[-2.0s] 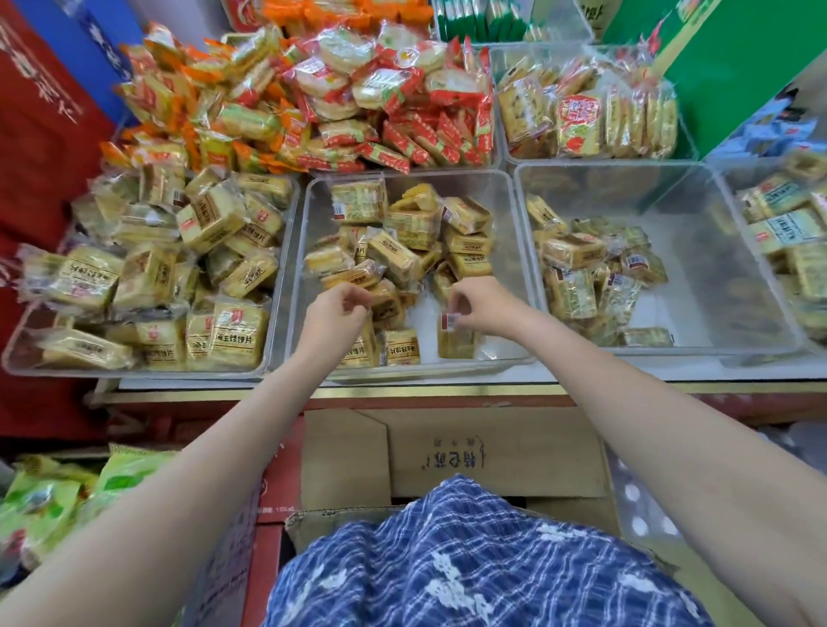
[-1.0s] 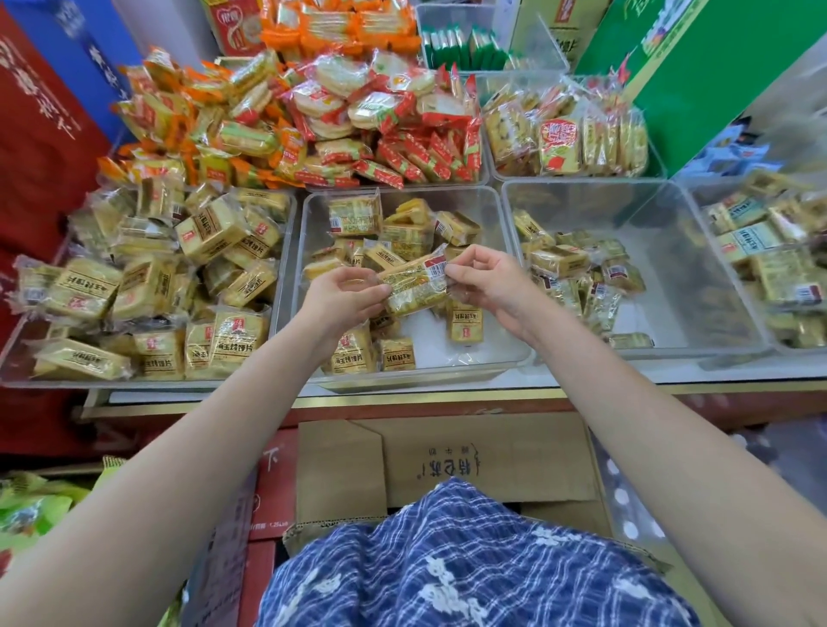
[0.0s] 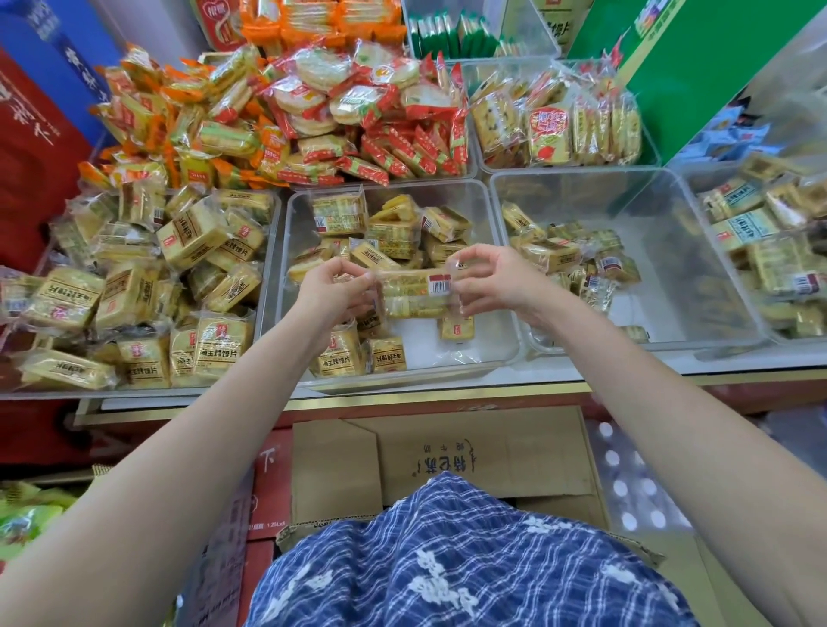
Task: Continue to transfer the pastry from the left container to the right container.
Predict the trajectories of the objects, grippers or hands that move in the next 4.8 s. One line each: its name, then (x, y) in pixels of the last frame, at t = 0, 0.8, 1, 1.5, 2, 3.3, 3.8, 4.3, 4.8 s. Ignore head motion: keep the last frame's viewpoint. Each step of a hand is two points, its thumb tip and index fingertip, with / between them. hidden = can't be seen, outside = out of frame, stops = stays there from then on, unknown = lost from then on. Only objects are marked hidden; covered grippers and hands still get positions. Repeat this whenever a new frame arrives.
wrapped tan pastry: (415, 293) (417, 274) (413, 260) (445, 247) (553, 236) stops
wrapped tan pastry: hidden hidden hidden hidden hidden (415, 296) (412, 322) (413, 319) (428, 273)
left hand: (370, 275)/(366, 277) (390, 302)/(385, 298) (384, 295)/(376, 288) (396, 289)/(396, 283) (382, 289)/(390, 284) (398, 280)/(402, 263) (386, 302)/(388, 299) (386, 283)/(385, 294) (389, 303)/(393, 298)
right hand: (449, 286)/(445, 268) (460, 254)/(452, 250) (450, 273)/(448, 257) (476, 259)/(481, 251) (542, 230)/(537, 231) (439, 291)/(439, 279) (427, 292)/(429, 290) (433, 290)/(431, 294) (465, 280)/(466, 274)

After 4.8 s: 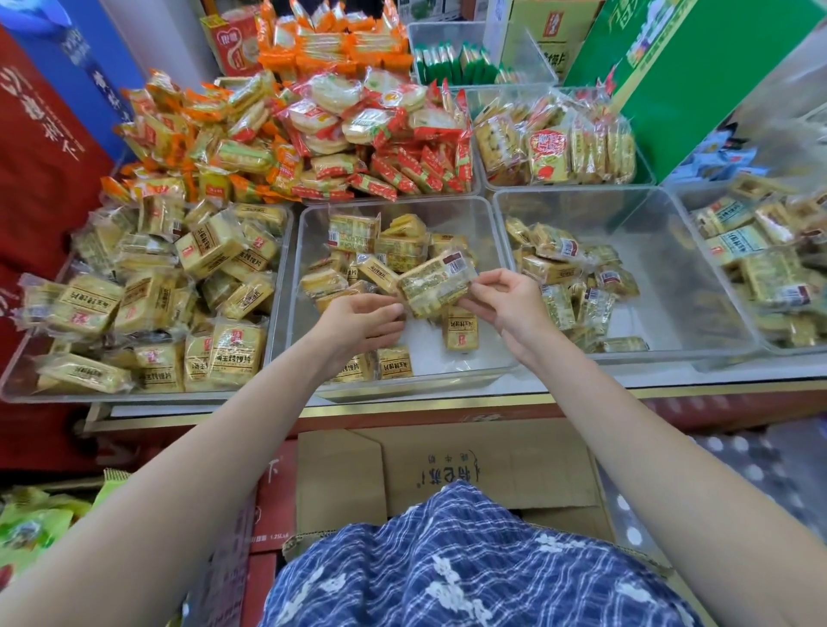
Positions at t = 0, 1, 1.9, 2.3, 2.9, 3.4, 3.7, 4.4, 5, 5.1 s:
wrapped tan pastry: (435, 283) (441, 294) (424, 329) (433, 317) (516, 214) (569, 236) stops
wrapped yellow pastry: (406, 228) (406, 228) (406, 228) (406, 228) (406, 228) (406, 228) (406, 228) (432, 249) (467, 291) (496, 287)
wrapped tan pastry: (399, 252) (399, 252) (399, 252) (399, 252) (399, 252) (399, 252) (399, 252) (428, 269) (437, 324) (432, 325)
left hand: (400, 310)/(402, 306) (414, 290)/(411, 288) (413, 279)/(412, 283) (425, 290)/(426, 286) (409, 257)/(423, 252) (384, 294)/(393, 291) (344, 312)/(348, 287) (377, 283)/(376, 265) (422, 320)/(419, 297) (426, 336)/(415, 314)
right hand: (472, 289)/(473, 283) (449, 322)/(453, 277) (438, 300)/(437, 296) (460, 286)/(457, 288) (548, 226)/(551, 223) (520, 233)/(519, 237) (410, 267)/(410, 215) (425, 285)/(433, 238) (454, 305)/(465, 278) (488, 296)/(495, 271)

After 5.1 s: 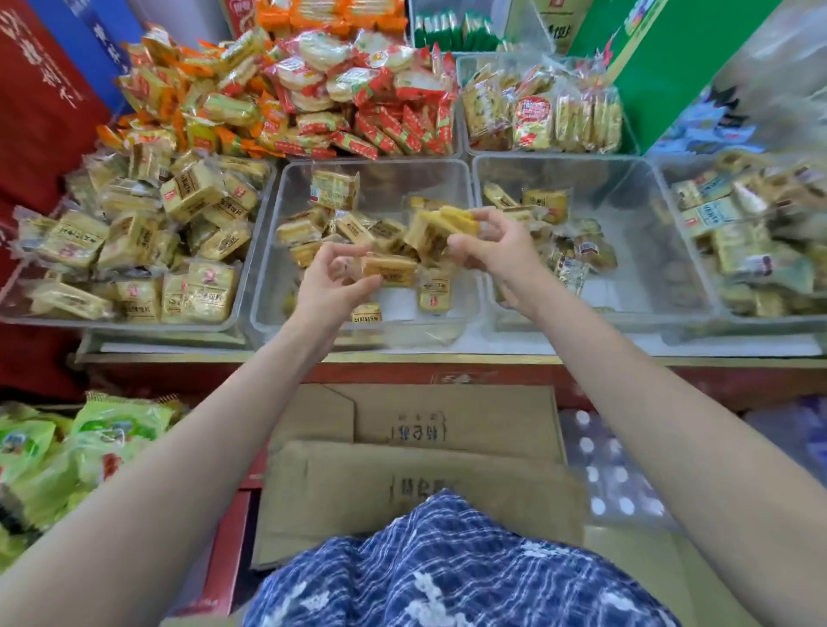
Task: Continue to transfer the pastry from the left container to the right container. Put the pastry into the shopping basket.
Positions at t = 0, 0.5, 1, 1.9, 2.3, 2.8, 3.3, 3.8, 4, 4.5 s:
wrapped yellow pastry: (443, 230) (489, 305) (498, 338) outside outside outside outside hidden hidden hidden
wrapped tan pastry: (388, 269) (408, 315) (421, 301) (589, 295) (588, 297) stops
wrapped tan pastry: (318, 307) (318, 307) (318, 307) (318, 307) (318, 307) (318, 307) (318, 307) (318, 307) (318, 307) (349, 263)
left hand: (380, 278)/(369, 256) (419, 339)/(415, 296) (378, 308)/(397, 320) (612, 301)/(597, 283) outside outside (546, 336)/(545, 315) (285, 364)/(285, 309) (292, 377)/(287, 307) (308, 288)/(315, 274)
right hand: (442, 244)/(453, 222) (489, 300)/(494, 280) (505, 322)/(516, 301) (798, 310)/(806, 293) outside outside (683, 322)/(674, 307) (383, 305)/(393, 286) (300, 313)/(304, 270) (352, 271)/(361, 240)

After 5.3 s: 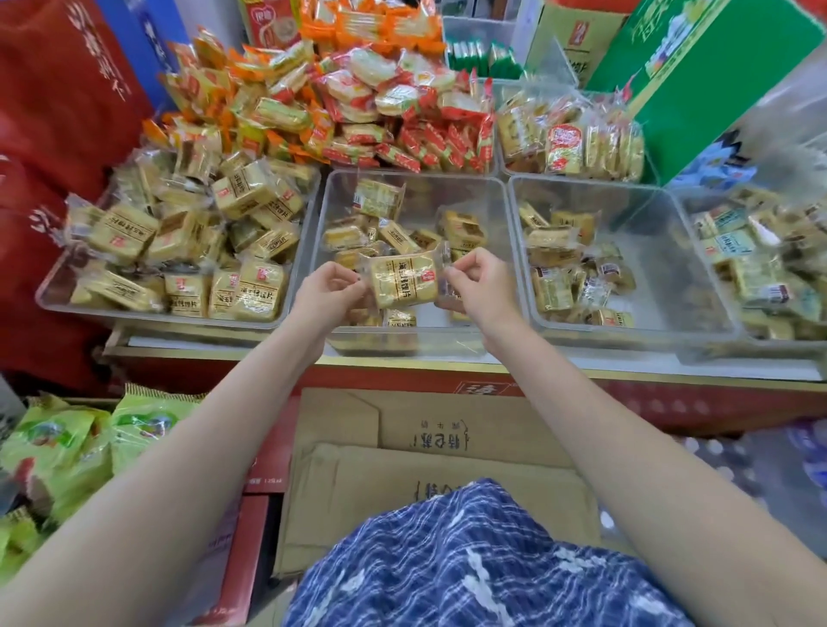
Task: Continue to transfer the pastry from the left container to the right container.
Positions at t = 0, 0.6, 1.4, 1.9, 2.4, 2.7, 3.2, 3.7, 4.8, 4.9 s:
wrapped tan pastry: (403, 279) (410, 261) (470, 241) (547, 292) stops
wrapped tan pastry: hidden hidden hidden (462, 233) (462, 233) (452, 234) (458, 286) (451, 256) (485, 215) (488, 224)
wrapped tan pastry: hidden hidden hidden (465, 263) (465, 263) (464, 267) (456, 309) (427, 255) (424, 240) (429, 233)
left hand: (363, 280)/(360, 283) (373, 274)/(367, 274) (395, 257)/(409, 251) (393, 295)/(398, 291) (388, 291)/(380, 273) (385, 292)/(378, 276) (386, 290)/(379, 274) (429, 254)/(432, 260) (413, 248)/(420, 221) (414, 242)/(415, 233)
right hand: (450, 269)/(454, 275) (449, 273)/(445, 271) (498, 247)/(504, 243) (566, 276)/(560, 268) (447, 248)/(462, 217) (436, 258)/(439, 208) (471, 313)/(452, 283) (426, 286)/(431, 230) (477, 238)/(479, 198) (482, 227)/(503, 211)

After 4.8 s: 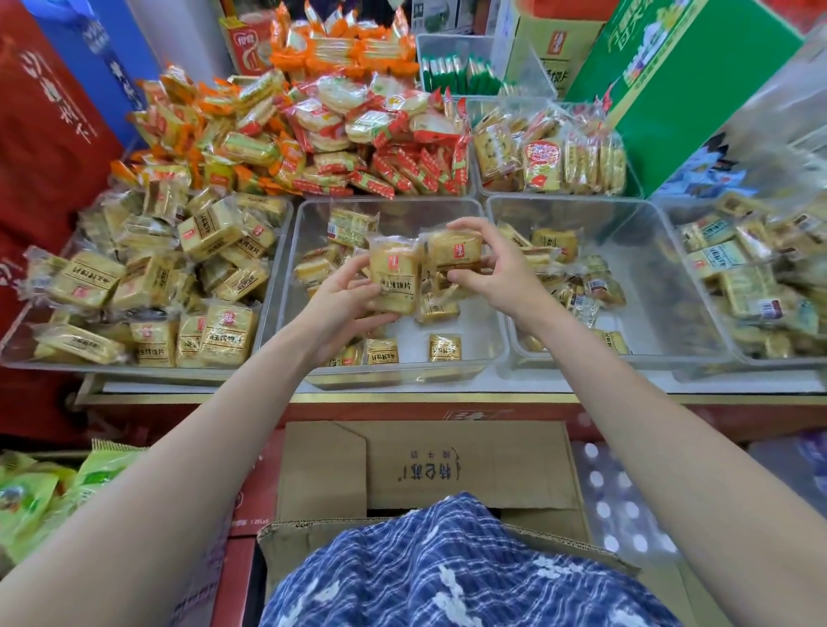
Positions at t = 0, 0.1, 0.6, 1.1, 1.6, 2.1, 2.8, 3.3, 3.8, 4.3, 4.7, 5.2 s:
wrapped tan pastry: (454, 249) (459, 258) (456, 252) (440, 254) (442, 257) (467, 252) (590, 281) (588, 287) (586, 294) hidden hidden hidden
wrapped tan pastry: (393, 277) (397, 269) (395, 267) (394, 270) (408, 272) (417, 264) (470, 293) (560, 284) (575, 303) stops
wrapped tan pastry: (445, 348) (445, 348) (445, 348) (445, 348) (445, 348) (445, 348) (445, 348) (445, 348) (445, 348) (434, 348) (415, 288) (417, 290)
left hand: (382, 286)/(388, 257) (382, 280)/(385, 268) (386, 281)/(390, 249) (406, 270)/(396, 269) (424, 288)/(411, 258) (409, 285)/(407, 252) (464, 285)/(469, 275) (474, 295)/(487, 280) (352, 335)/(355, 324) (347, 336)/(346, 329) (392, 297)/(390, 290) (385, 280)/(389, 281)
right hand: (446, 273)/(446, 232) (451, 261)/(473, 244) (470, 256)/(483, 247) (452, 276)/(460, 250) (454, 271)/(459, 244) (447, 288)/(466, 225) (574, 291)/(593, 285) (566, 279)/(572, 255) (471, 284)/(460, 271) (437, 350)/(426, 327) (438, 284)/(435, 270) (448, 274)/(452, 269)

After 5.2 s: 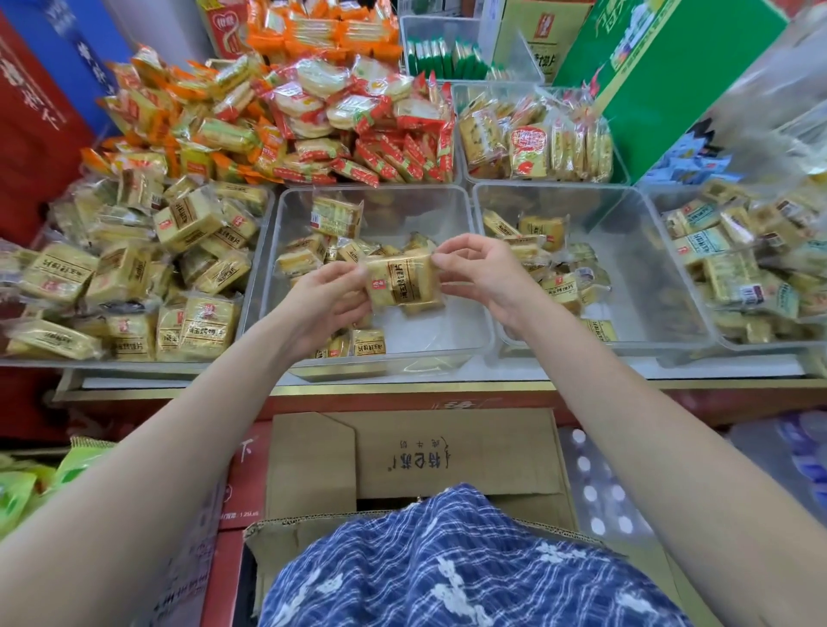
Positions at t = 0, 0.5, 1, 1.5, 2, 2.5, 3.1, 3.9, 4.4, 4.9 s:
wrapped tan pastry: (401, 279) (418, 268) (438, 252) (472, 240) (528, 215) stops
wrapped tan pastry: (421, 303) (421, 303) (421, 303) (421, 303) (421, 303) (416, 299) (411, 292) (417, 277) (419, 271) (420, 293)
left hand: (367, 269)/(372, 270) (382, 282)/(385, 274) (399, 275)/(405, 274) (402, 268)/(405, 264) (356, 311)/(359, 308) (343, 312)/(341, 311) (374, 297)/(379, 295) (372, 281)/(381, 286) (377, 272)/(384, 274) (387, 282)/(389, 276)
right hand: (432, 263)/(436, 257) (463, 252)/(467, 255) (483, 248)/(494, 246) (522, 246)/(526, 242) (518, 232)/(519, 217) (429, 311)/(424, 283) (422, 318)/(416, 275) (440, 293)/(448, 257) (452, 272)/(461, 265) (452, 287)/(443, 246)

